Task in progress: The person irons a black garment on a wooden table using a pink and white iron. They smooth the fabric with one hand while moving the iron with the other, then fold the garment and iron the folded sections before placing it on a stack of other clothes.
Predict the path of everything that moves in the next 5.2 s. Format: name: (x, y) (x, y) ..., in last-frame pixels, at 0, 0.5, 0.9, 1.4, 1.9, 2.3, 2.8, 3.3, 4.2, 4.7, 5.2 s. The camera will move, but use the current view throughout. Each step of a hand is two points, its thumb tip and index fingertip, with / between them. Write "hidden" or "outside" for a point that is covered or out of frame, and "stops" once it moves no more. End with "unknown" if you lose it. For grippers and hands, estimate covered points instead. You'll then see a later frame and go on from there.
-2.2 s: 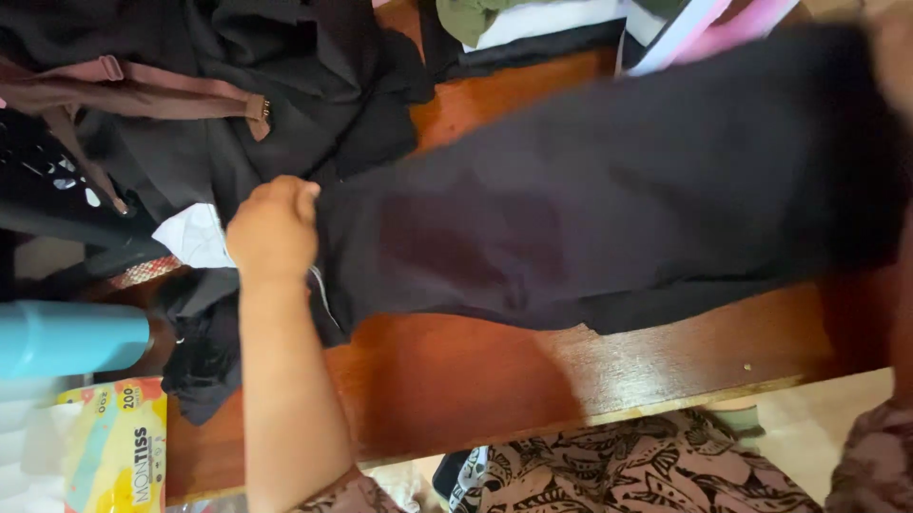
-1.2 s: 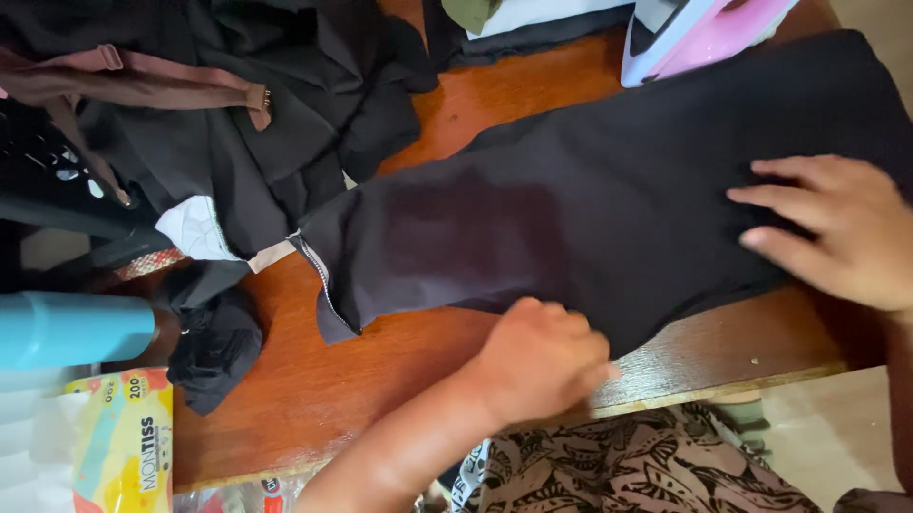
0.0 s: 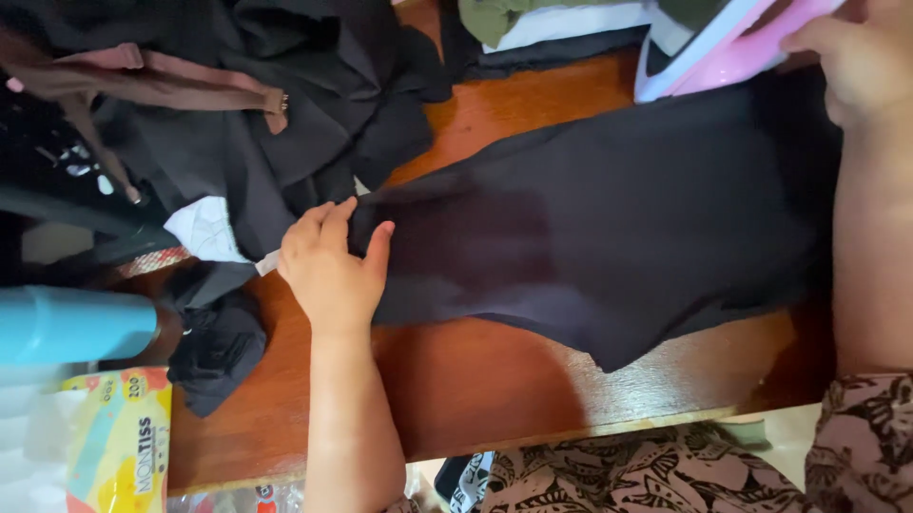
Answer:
pink and white iron: (730, 43) (739, 44) (626, 218) (571, 198) (494, 207) (451, 226) (535, 247) (653, 257) (731, 166) (631, 184) (568, 174)
left hand: (389, 225)/(355, 203) (384, 223)/(356, 201) (384, 225)/(355, 200) (384, 224)/(357, 199) (370, 218)/(359, 197) stops
right hand: (788, 35)/(793, 5) (804, 2)/(800, 0) (632, 193)/(605, 148) (592, 175)/(560, 138) (522, 183)/(484, 143) (475, 203)/(440, 158) (572, 216)/(536, 176) (710, 239)/(661, 210) (770, 147)/(758, 87) (670, 160)/(636, 115) (598, 161)/(581, 103)

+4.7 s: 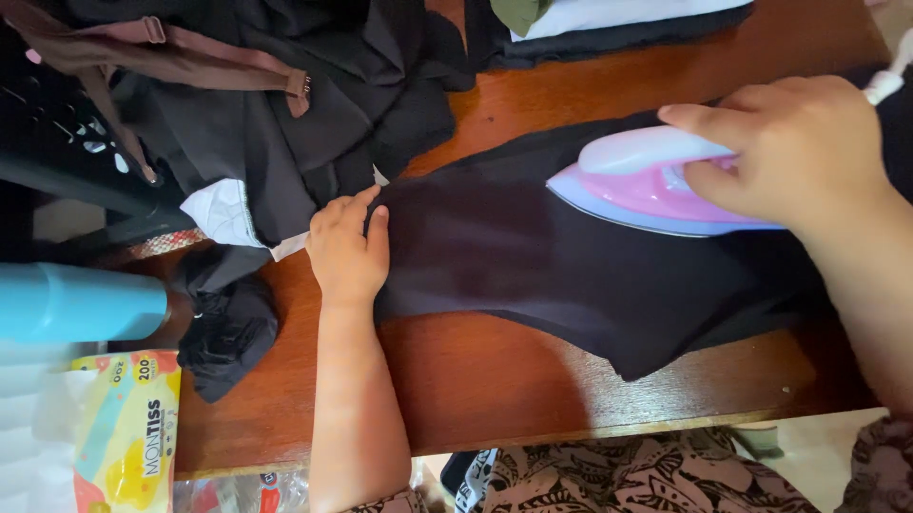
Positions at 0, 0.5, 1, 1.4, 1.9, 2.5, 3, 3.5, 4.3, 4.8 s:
black trousers: (645, 248) (645, 248) (645, 248) (645, 248) (645, 248) (684, 290) (648, 260) (609, 207) stops
pink and white iron: (668, 185) (603, 172) (597, 266) (561, 269) (659, 234) (689, 226) (701, 212) (691, 176) (684, 258) (659, 248)
left hand: (379, 211)/(375, 187) (382, 213)/(377, 189) (382, 212)/(376, 189) (384, 212)/(377, 189) (384, 214)/(376, 189) (411, 238)/(365, 228) (341, 260)/(297, 250) (526, 278)/(485, 213) (527, 286)/(484, 209) (526, 288)/(486, 208)
right hand: (700, 162)/(668, 115) (626, 160)/(612, 100) (621, 237)/(572, 215) (578, 233)/(540, 209) (695, 204)/(652, 171) (741, 192)/(689, 167) (756, 180)/(703, 155) (733, 152)/(699, 104) (740, 232)/(687, 205) (708, 212)/(660, 185)

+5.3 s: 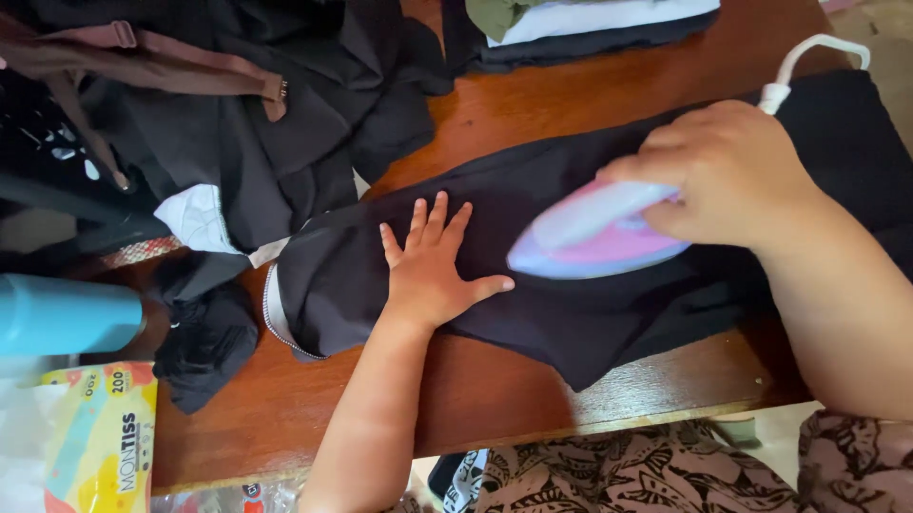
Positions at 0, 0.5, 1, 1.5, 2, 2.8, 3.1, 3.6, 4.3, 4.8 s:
black trousers: (564, 185) (564, 185) (564, 185) (564, 185) (564, 185) (606, 229) (568, 248) (543, 260) stops
pink and white iron: (606, 231) (647, 222) (688, 205) (676, 220) (728, 190) (713, 196) (690, 209) (667, 240) (604, 254) (652, 232)
left hand: (509, 284)/(467, 205) (511, 283)/(469, 205) (512, 284)/(468, 206) (509, 285)/(468, 210) (511, 287)/(469, 211) (487, 266)/(441, 210) (424, 303)/(382, 239) (495, 322)/(453, 255) (522, 353)/(470, 253) (523, 354)/(470, 253)
right hand: (646, 198)/(604, 172) (686, 191)/(651, 166) (744, 171)/(702, 147) (733, 191)/(698, 168) (774, 160)/(755, 132) (787, 166)/(731, 147) (760, 170)/(703, 155) (726, 202)/(688, 201) (650, 206)/(623, 204) (708, 198)/(673, 183)

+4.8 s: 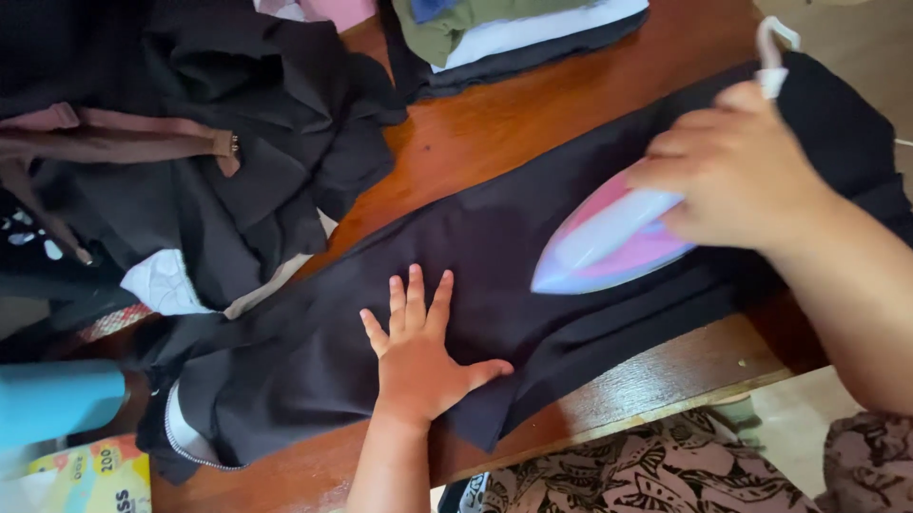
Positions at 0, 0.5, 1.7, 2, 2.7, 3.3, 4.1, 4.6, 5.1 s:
black trousers: (514, 278) (521, 282) (507, 292) (507, 292) (507, 292) (507, 292) (490, 310) stops
pink and white iron: (621, 235) (654, 215) (638, 262) (614, 179) (575, 263) (622, 231) (678, 175) (623, 203) (568, 218)
left hand: (510, 369)/(447, 274) (480, 380)/(406, 284) (483, 337)/(407, 263) (484, 336)/(409, 261) (486, 335)/(409, 259) (476, 338)/(404, 265) (395, 386)/(329, 311) (427, 362)/(373, 296) (479, 346)/(421, 264)
right hand: (670, 196)/(634, 185) (705, 189)/(674, 157) (689, 219)/(650, 223) (657, 157)/(648, 136) (619, 224)/(583, 224) (677, 201)/(653, 182) (723, 166)/(718, 127) (679, 174)/(662, 161) (602, 193)/(606, 177)

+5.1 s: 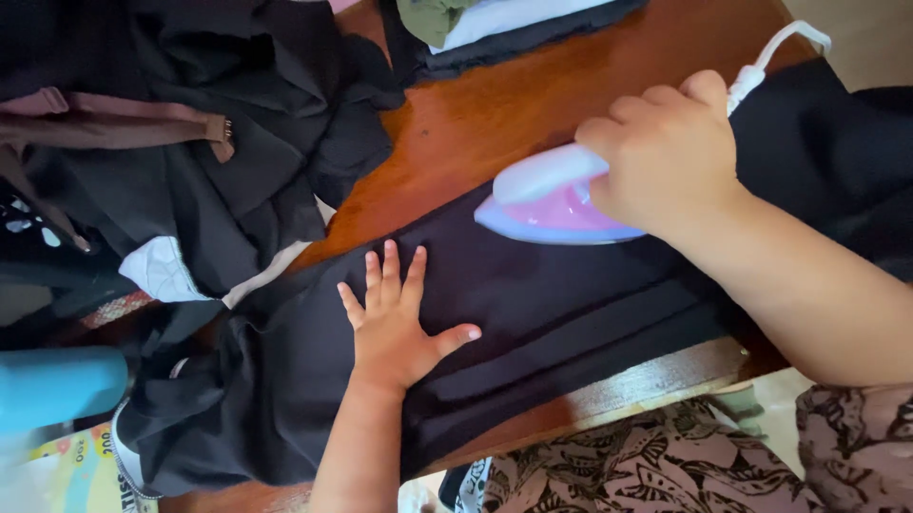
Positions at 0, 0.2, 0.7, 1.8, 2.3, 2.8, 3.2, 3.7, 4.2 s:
pink and white iron: (568, 202) (575, 263) (609, 255) (542, 50) (569, 51) (549, 61) stops
left hand: (478, 332)/(420, 250) (480, 337)/(422, 253) (484, 340)/(425, 256) (484, 339)/(425, 255) (483, 338)/(425, 256) (475, 405)/(454, 302) (421, 417)/(398, 320) (450, 373)/(412, 311) (488, 388)/(493, 372)
right hand: (602, 177)/(607, 160) (623, 227)/(599, 220) (666, 226)/(628, 233) (575, 41)/outside (577, 32)/(601, 12) (722, 116)/(747, 71) (774, 129)/(813, 137) (744, 219)/(741, 239) (844, 74)/(847, 60)

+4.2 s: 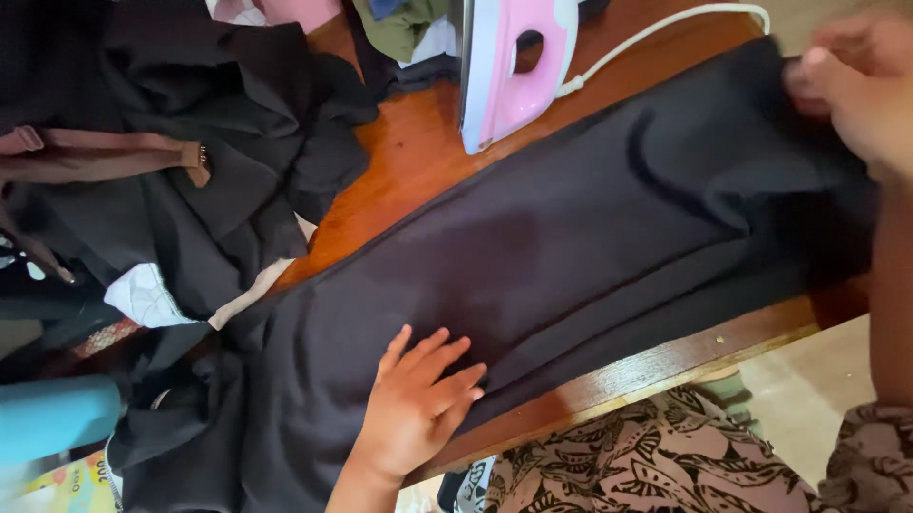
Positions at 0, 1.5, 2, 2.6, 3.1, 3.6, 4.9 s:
black trousers: (478, 292) (484, 279) (441, 321) stops
pink and white iron: (516, 60) (516, 60) (523, 60) (516, 182) (539, 248) (562, 274) (678, 187)
left hand: (476, 386)/(481, 370) (484, 402)/(486, 357) (484, 361)/(428, 295) (466, 342)/(405, 290) (436, 325)/(405, 288) stops
right hand: (810, 52)/(812, 38) (820, 95)/(823, 45) (543, 44)/(541, 36) (534, 189)/(508, 103) (526, 261)/(517, 222) (565, 290)/(510, 264) (686, 189)/(660, 139)

